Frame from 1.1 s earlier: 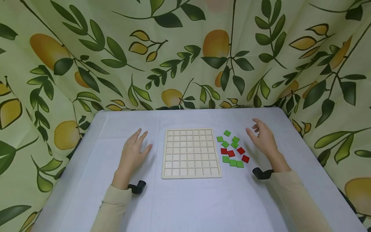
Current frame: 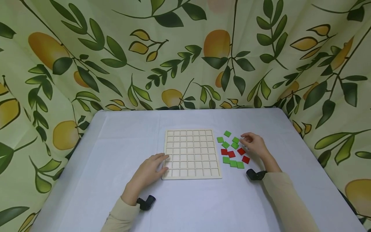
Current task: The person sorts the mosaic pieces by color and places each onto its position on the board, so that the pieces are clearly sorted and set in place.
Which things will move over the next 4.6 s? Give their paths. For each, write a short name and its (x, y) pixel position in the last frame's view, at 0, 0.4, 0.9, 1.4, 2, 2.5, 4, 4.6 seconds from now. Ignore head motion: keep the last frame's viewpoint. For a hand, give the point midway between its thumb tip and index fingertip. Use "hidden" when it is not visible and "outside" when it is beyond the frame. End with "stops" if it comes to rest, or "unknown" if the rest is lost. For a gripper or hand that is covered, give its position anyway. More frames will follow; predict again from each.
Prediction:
green square tile: (236, 140) (236, 140) (236, 140) (236, 139) (236, 139) (232, 137) (214, 140) (205, 141)
left hand: (169, 163) (171, 166) (175, 172) (177, 176) (179, 176) (182, 177) (182, 177) unknown
right hand: (244, 139) (243, 141) (242, 141) (242, 141) (243, 140) (239, 139) (219, 142) (210, 143)

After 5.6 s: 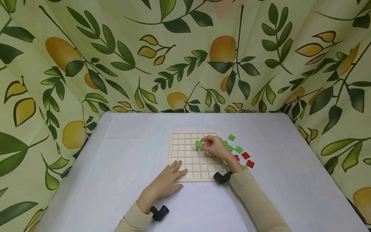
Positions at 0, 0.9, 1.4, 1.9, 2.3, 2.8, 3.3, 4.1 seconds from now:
green square tile: (199, 144) (190, 145) (189, 146) stops
right hand: (202, 146) (194, 148) (192, 148) (192, 148) (192, 148) (192, 148) (201, 145) (231, 138)

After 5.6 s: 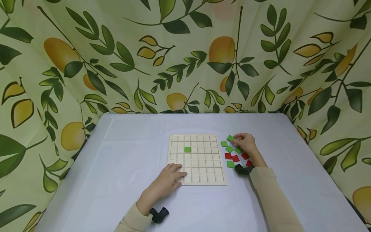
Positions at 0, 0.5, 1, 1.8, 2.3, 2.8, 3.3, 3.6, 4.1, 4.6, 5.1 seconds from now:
green square tile: (231, 138) (223, 140) (218, 144) (206, 150) (199, 151) (196, 150) stops
right hand: (235, 140) (229, 142) (223, 146) (210, 153) (204, 154) (200, 152) (199, 152) (198, 152) (198, 152) (198, 151) (200, 149)

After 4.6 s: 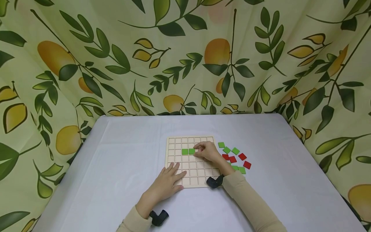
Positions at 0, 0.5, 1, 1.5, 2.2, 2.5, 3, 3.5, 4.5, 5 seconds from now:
right hand: (195, 153) (197, 151) (205, 148) (215, 146) (224, 143) stops

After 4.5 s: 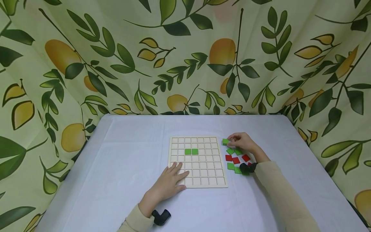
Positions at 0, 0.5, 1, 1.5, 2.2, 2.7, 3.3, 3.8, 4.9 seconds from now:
green square tile: (225, 142) (225, 142) (222, 144) (218, 147) (210, 150) (206, 151) (203, 151) stops
right hand: (230, 143) (230, 144) (227, 147) (223, 149) (215, 152) (210, 153) (207, 153) stops

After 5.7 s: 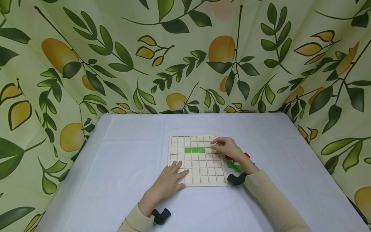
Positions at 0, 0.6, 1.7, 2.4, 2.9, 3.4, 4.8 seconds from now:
green square tile: (239, 150) hidden (238, 150) (237, 150) (237, 148) (237, 147) (230, 147)
right hand: (214, 147) (226, 146) (241, 150) (242, 151) (242, 148) (242, 148) (235, 148)

